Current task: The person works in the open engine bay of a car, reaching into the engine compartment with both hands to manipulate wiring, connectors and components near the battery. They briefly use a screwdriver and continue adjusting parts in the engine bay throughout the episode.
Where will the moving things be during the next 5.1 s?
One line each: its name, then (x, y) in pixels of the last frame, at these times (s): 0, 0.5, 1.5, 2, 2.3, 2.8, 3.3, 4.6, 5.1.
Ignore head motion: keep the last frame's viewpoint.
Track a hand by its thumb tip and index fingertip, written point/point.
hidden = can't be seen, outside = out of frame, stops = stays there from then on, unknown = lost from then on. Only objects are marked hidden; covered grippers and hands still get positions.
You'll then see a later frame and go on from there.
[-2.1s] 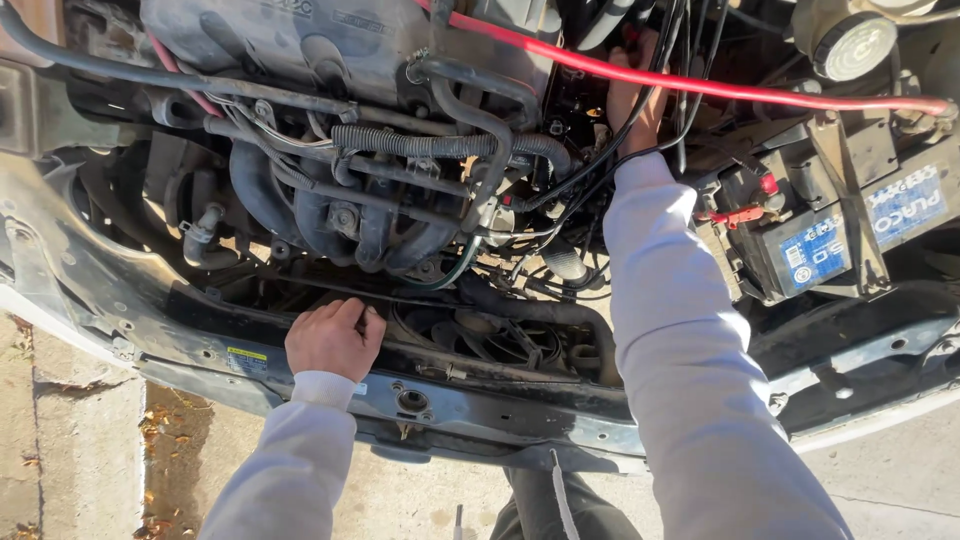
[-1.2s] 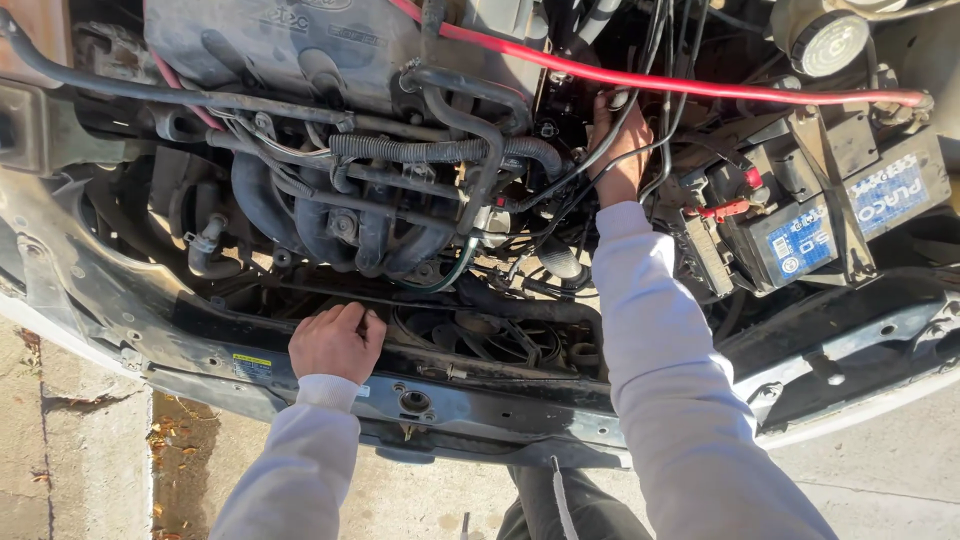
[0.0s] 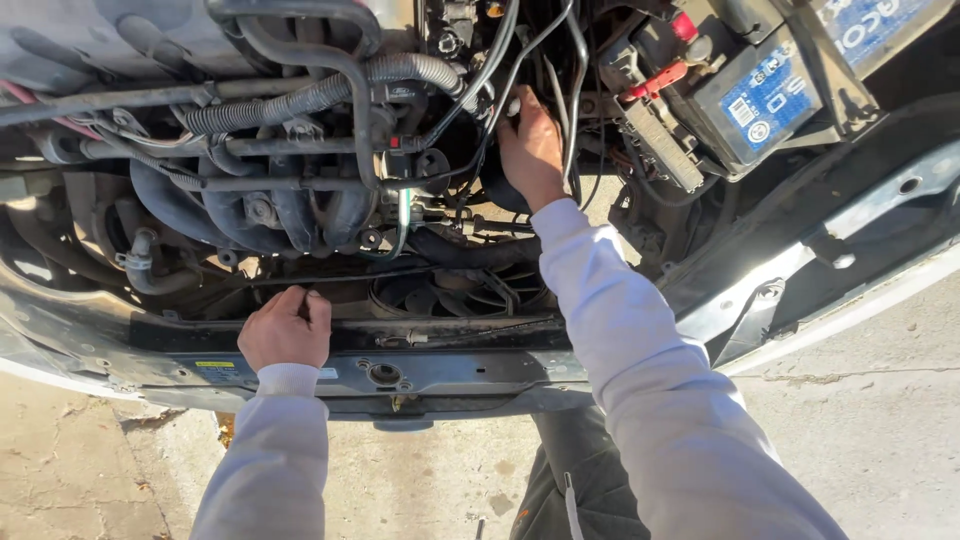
metal socket wrench with red band: (510, 106) (506, 83) (500, 36) (497, 11) (483, 74) (489, 12) (501, 26) (494, 6) (489, 13)
left hand: (311, 293)/(303, 313) (312, 295)/(307, 315) (312, 295)/(308, 314) (314, 295)/(309, 315) (313, 294)/(308, 315) (312, 295)/(308, 314) (311, 299)/(308, 313) (296, 314)/(297, 331) (293, 316)/(294, 329)
right hand: (498, 114)/(507, 85) (490, 118)/(494, 81) (484, 14)/(485, 23) (475, 23)/(480, 25) (496, 67)/(485, 62) (482, 43)/(487, 31) (503, 60)/(495, 51) (496, 46)/(492, 38) (481, 60)/(482, 46)

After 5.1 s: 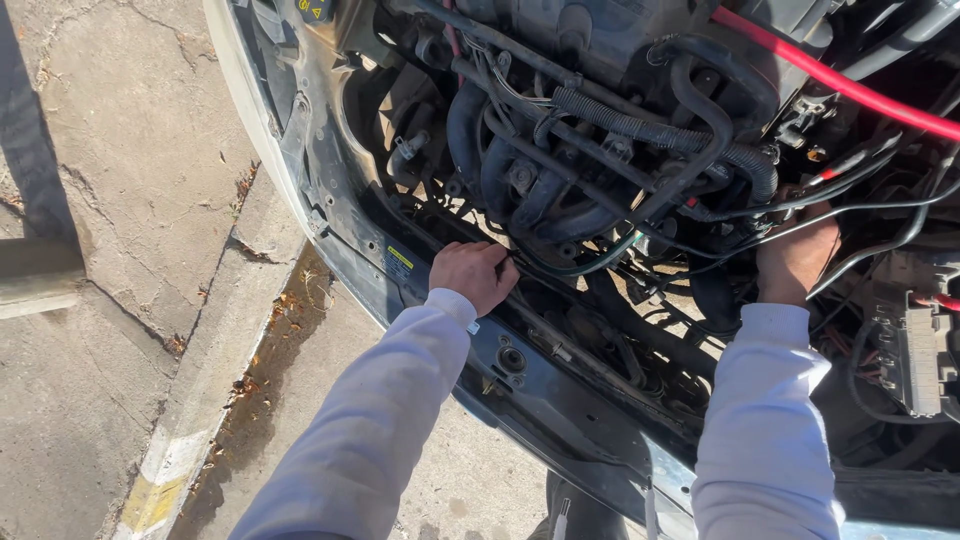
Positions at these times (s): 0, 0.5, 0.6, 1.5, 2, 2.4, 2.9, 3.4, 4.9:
metal socket wrench with red band: (825, 175) (825, 173) (813, 183) (819, 187) (824, 177) (816, 183) (815, 184) (797, 191) (819, 192)
right hand: (784, 200)/(793, 192) (799, 203)/(794, 193) (815, 203)/(808, 193) (802, 203)/(807, 194) (789, 198)/(783, 193) (774, 208)/(781, 195) (774, 211)/(779, 194) (774, 206)/(771, 195) (785, 205)/(777, 200)

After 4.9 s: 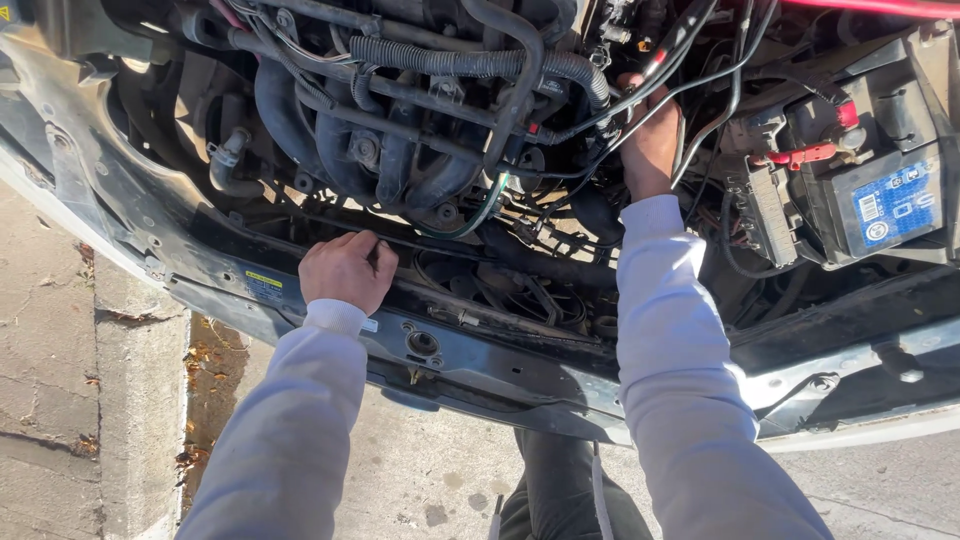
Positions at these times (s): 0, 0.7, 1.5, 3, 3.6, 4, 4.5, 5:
metal socket wrench with red band: (657, 60) (640, 69) (643, 66) (647, 60) (649, 52) (656, 56) (637, 68) (654, 44)

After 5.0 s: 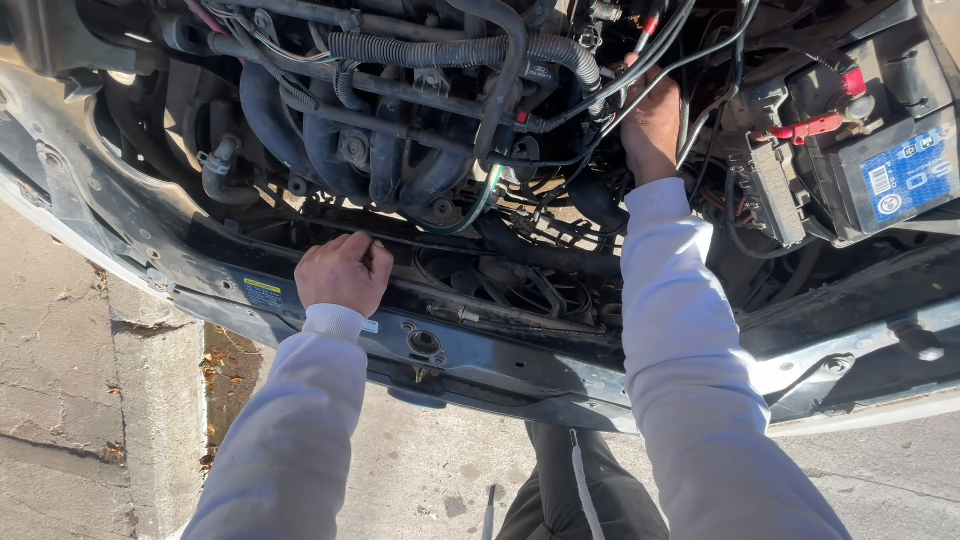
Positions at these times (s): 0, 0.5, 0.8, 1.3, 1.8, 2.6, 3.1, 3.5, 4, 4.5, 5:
metal socket wrench with red band: (648, 30) (650, 40) (644, 32) (644, 33) (642, 44) (641, 53) (627, 60) (625, 62) (641, 50) (644, 37) (639, 45)

